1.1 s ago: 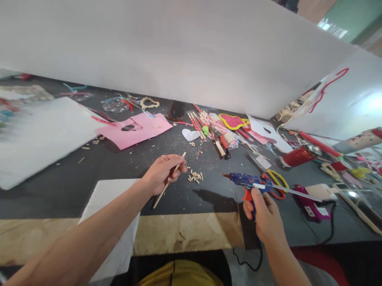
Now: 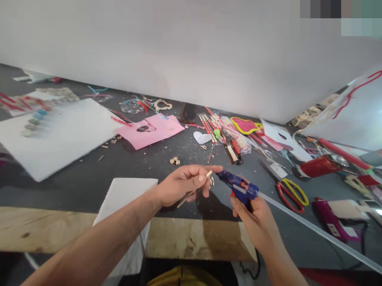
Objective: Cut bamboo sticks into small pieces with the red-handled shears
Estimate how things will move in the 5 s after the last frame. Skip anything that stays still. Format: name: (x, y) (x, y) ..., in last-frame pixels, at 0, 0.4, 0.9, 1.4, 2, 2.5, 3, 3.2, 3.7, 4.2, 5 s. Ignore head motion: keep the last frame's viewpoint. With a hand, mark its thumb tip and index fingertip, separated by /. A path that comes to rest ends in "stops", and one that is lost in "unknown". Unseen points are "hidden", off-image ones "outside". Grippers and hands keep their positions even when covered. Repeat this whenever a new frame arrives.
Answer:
blue hot glue gun: (241, 188) (235, 185) (243, 180) (253, 189) (180, 223) (178, 213) (248, 194) (272, 194) (255, 201) (248, 206) (242, 209)
long bamboo stick: (195, 190) (202, 185) (184, 176) (174, 163) (165, 141) (138, 120) (124, 160) (125, 164) stops
left hand: (210, 176)/(209, 186) (211, 178)/(213, 192) (194, 154)/(194, 162) (178, 141)/(180, 138) (161, 121)/(160, 118) (139, 93)/(141, 90) (144, 157)/(149, 158) (165, 162)/(169, 159) (201, 169)/(201, 172) (207, 187)/(204, 184) (207, 189)/(204, 187)
right hand: (232, 196)/(232, 194) (224, 193)/(226, 193) (235, 189)/(235, 189) (246, 199)/(247, 213) (180, 244)/(180, 251) (174, 230)/(171, 220) (242, 207)/(233, 197) (262, 203)/(255, 195) (249, 208)/(241, 201) (244, 216)/(233, 210) (241, 214)/(229, 217)

